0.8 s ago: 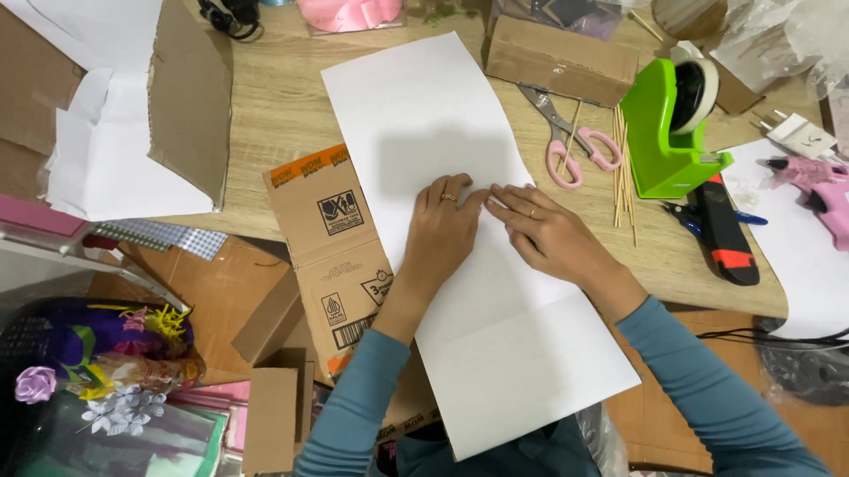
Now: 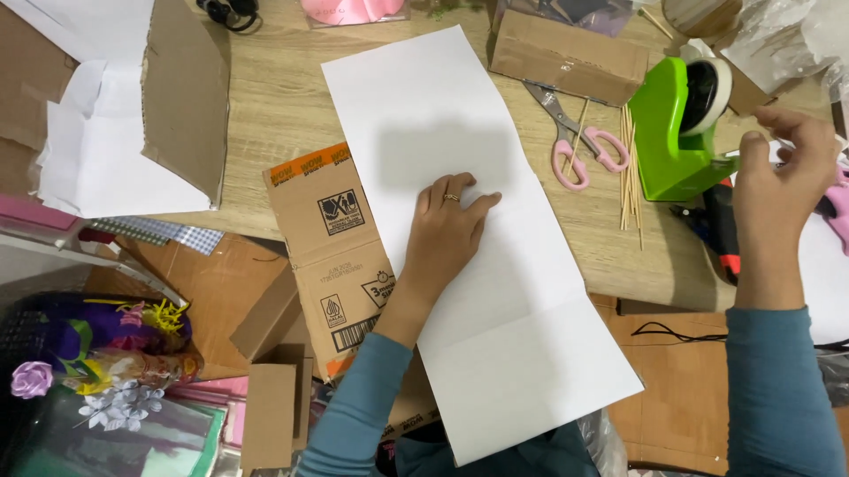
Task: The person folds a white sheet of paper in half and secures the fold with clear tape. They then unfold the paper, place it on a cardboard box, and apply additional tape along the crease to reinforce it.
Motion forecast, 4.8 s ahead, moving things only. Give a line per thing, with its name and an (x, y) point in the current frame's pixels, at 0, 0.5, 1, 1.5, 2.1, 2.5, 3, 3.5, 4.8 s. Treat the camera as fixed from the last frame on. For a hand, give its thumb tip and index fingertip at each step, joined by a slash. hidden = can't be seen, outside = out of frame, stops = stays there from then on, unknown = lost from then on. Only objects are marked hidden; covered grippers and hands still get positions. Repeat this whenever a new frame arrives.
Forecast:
piece of clear tape: hidden hidden (725, 173) (729, 179) (512, 207) (498, 207) (497, 206) (506, 204) hidden
left hand: (474, 211)/(493, 199) (481, 211)/(493, 202) (480, 212)/(491, 202) (480, 213)/(492, 203) (482, 213)/(491, 199) (483, 214)/(492, 200) (479, 212)/(490, 200) (486, 218)/(491, 199) (421, 239)/(430, 212)
right hand: (754, 141)/(753, 119) (718, 129)/(741, 117) (730, 179)/(748, 183) (730, 184)/(742, 187) (526, 224)/(525, 215) (505, 218)/(506, 213) (503, 218)/(506, 214) (507, 216)/(517, 197) (525, 209)/(565, 198)

